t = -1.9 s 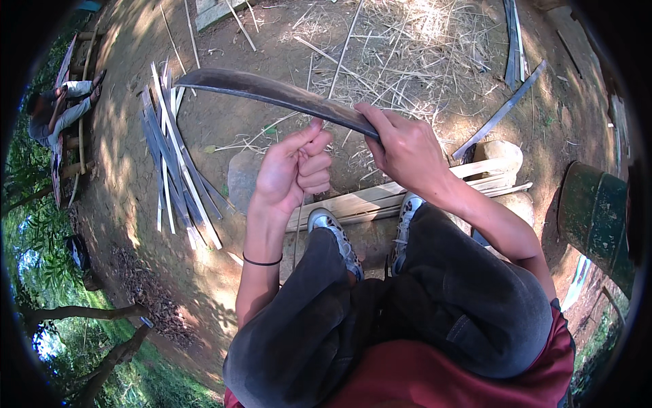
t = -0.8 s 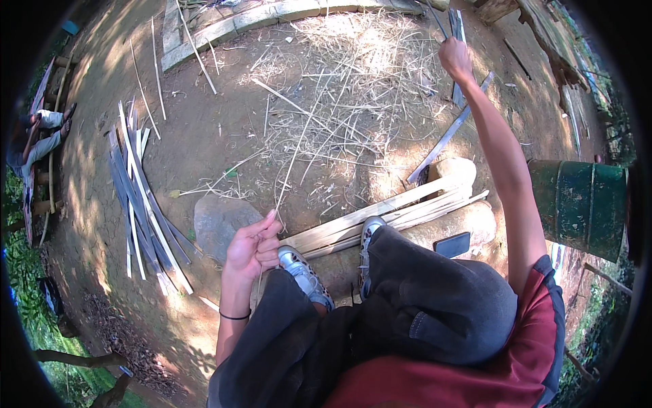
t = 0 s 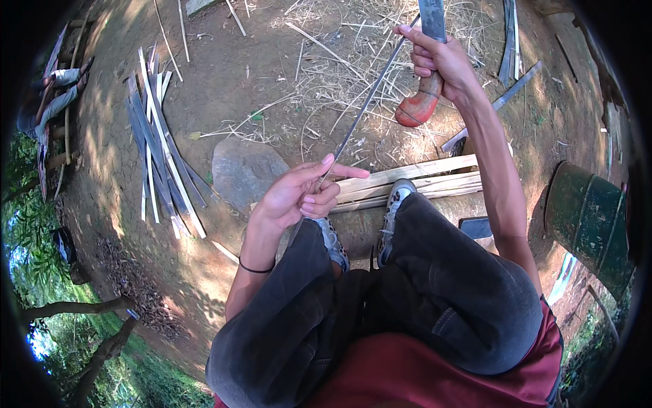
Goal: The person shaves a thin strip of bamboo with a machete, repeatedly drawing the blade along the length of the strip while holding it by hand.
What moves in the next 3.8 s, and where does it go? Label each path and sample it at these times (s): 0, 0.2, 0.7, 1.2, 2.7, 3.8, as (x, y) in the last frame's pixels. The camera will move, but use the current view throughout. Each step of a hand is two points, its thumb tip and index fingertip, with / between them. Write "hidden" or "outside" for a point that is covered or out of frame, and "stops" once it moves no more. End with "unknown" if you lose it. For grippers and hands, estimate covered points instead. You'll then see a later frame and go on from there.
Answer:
machete with a reddish wooden handle: (433, 22) (434, 23) (423, 27) (420, 31) (427, 34) (327, 123)
thin bamboo strip: (346, 139) (349, 137) (342, 140) (344, 136) (328, 138) (330, 114)
left hand: (328, 154)/(361, 178) (329, 154)/(365, 172) (324, 150)/(359, 169) (334, 147)/(348, 161) (310, 172)/(308, 193) (322, 134)/(319, 146)
right hand: (403, 30)/(394, 33) (406, 31)/(396, 34) (394, 40)/(400, 49) (392, 48)/(406, 60) (438, 53)/(439, 62) (371, 128)/(375, 128)

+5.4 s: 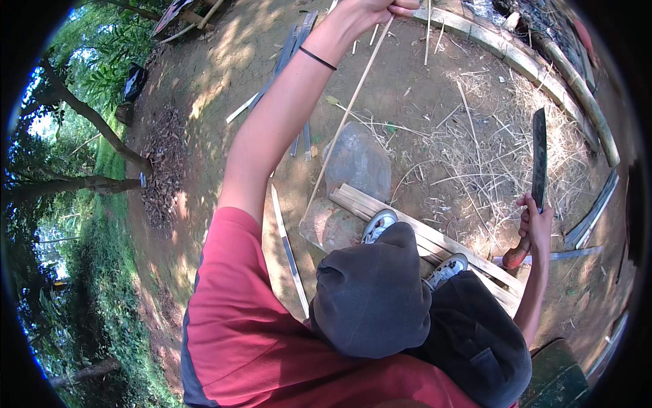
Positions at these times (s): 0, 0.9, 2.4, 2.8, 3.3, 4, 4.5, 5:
machete with a reddish wooden handle: (538, 187) (551, 181) (469, 155) (478, 161) (564, 184) (485, 152) (561, 183) (477, 172)
thin bamboo strip: (375, 53) (361, 103) (491, 147) (490, 148) (480, 160) (484, 163) (485, 181) (491, 173)
left hand: outside (401, 39)/(405, 45) (477, 157)/(464, 175) (470, 162)/(456, 179) (464, 167)/(450, 185) (472, 171)/(456, 188) (477, 183)/(462, 201) (480, 175)/(465, 192)
right hand: (528, 194)/(522, 206) (542, 192)/(536, 203) (489, 197)/(498, 191) (507, 181)/(511, 187) (553, 202)/(545, 213) (509, 181)/(509, 187) (551, 192)/(544, 202) (501, 200)/(505, 209)

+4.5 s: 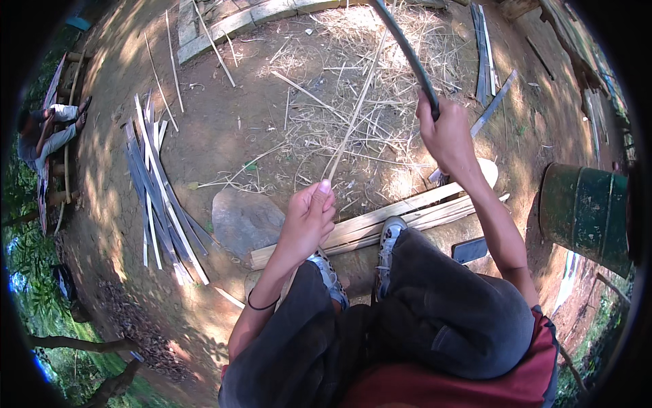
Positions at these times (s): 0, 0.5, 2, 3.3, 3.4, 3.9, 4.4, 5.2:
machete with a reddish wooden handle: (424, 80) (323, 163) (468, 84) (432, 114) (387, 117) (324, 154) (425, 92) (402, 82)
thin bamboo strip: (333, 169) (332, 157) (397, 155) (329, 162) (325, 164) (317, 169) (315, 181) (334, 193)
left hand: (326, 181)/(327, 210) (322, 172)/(321, 201) (349, 194)/(358, 215) (325, 172)/(337, 194) (324, 170)/(332, 195) (316, 177)/(317, 199) (311, 187)/(317, 211) (328, 202)/(325, 222)
right hand: (419, 100)/(422, 115) (370, 163)/(383, 166) (445, 94)/(427, 103) (415, 144)/(399, 149) (393, 162)/(388, 155) (366, 169)/(371, 158) (419, 114)/(419, 131) (404, 109)/(406, 117)

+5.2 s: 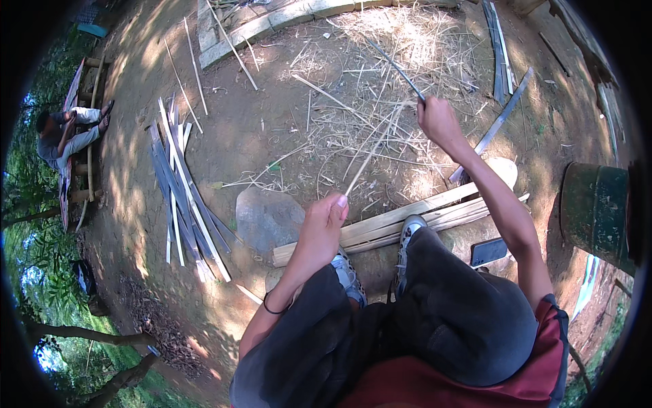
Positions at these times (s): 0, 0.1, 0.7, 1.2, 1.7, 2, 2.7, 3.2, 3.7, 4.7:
machete with a reddish wooden handle: (410, 82) (416, 80) (344, 165) (458, 89) (432, 86) (399, 107) (311, 162) (407, 88) (325, 169) (321, 179)
thin bamboo strip: (348, 191) (355, 198) (336, 177) (351, 193) (376, 171) (360, 160) (323, 177) (331, 181) (326, 180) (314, 185)
left hand: (342, 199)/(340, 219) (349, 200)/(346, 220) (335, 179)/(336, 202) (351, 202)/(352, 221) (372, 183)/(381, 195) (361, 169)/(371, 185) (323, 168)/(331, 180) (335, 181)/(337, 201) (327, 176)/(335, 191) (317, 180)/(320, 185)
right hand: (414, 107)/(417, 116) (424, 100)/(429, 111) (386, 184)/(393, 175) (447, 87)/(439, 102) (415, 94)/(400, 102) (385, 109)/(369, 122) (353, 177)/(358, 170) (408, 110)/(415, 124) (364, 190)/(371, 178) (365, 200)/(375, 191)

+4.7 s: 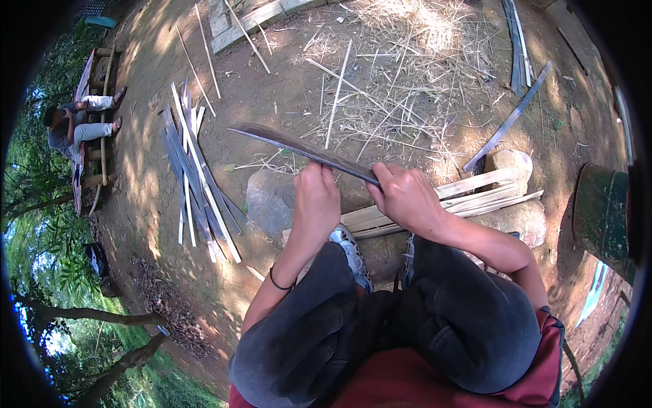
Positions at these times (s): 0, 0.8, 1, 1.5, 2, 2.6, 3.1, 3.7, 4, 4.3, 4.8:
machete with a reddish wooden handle: (331, 160) (421, 91) (339, 156) (374, 105) (397, 111) (369, 116) (367, 132) (398, 116) (418, 106) (410, 100) (477, 70)
thin bamboo strip: (323, 166) (336, 165) (335, 164) (331, 169) (330, 157) (337, 164) (334, 160) (363, 171) (367, 176) (375, 175) (375, 178)
left hand: (326, 161)/(329, 166) (337, 162)/(342, 184) (337, 159)/(338, 176) (331, 169)/(330, 188) (332, 156)/(337, 177) (339, 163)/(342, 183) (336, 161)/(343, 178) (365, 177)/(376, 180) (356, 173)/(380, 184) (368, 184)/(384, 193) (356, 197)/(368, 206)
right hand: (375, 184)/(385, 175) (422, 124)/(429, 141) (382, 177)/(393, 171) (401, 125)/(410, 129) (408, 134)/(416, 146) (392, 137)/(401, 141) (388, 162)/(396, 171) (374, 147)/(373, 153) (391, 134)/(390, 132) (397, 131)/(397, 128) (446, 78)/(447, 82)

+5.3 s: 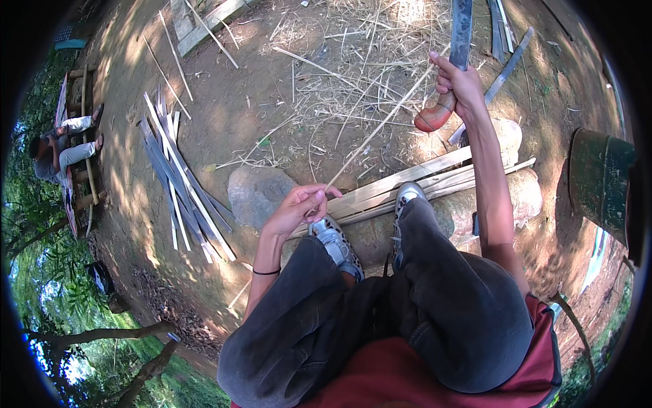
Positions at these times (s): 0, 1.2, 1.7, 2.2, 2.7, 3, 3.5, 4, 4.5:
machete with a reddish wooden handle: (461, 46) (366, 120) (401, 136) (349, 136) outside (116, 10) (186, 4) outside (209, 109)
thin bamboo strip: (354, 156) (294, 148) (270, 168) (286, 168) (133, 152) (109, 153) (207, 172) (185, 123) (176, 102)
left hand: (326, 193)/(338, 201) (292, 162)/(309, 161) (269, 169)/(281, 168) (282, 168)/(290, 178) (141, 151)/(140, 157) (97, 130)/(106, 134) (164, 125)/(216, 129) (198, 147)/(226, 160) (193, 131)/(217, 142)
right hand: (431, 56)/(434, 63) (355, 137)/(352, 141) (390, 148)/(389, 149) (345, 154)/(351, 165) (309, 36)/(322, 44) (109, 72)/(139, 68) (151, 82)/(180, 76) (198, 23)/(219, 52) (257, 110)/(272, 96)

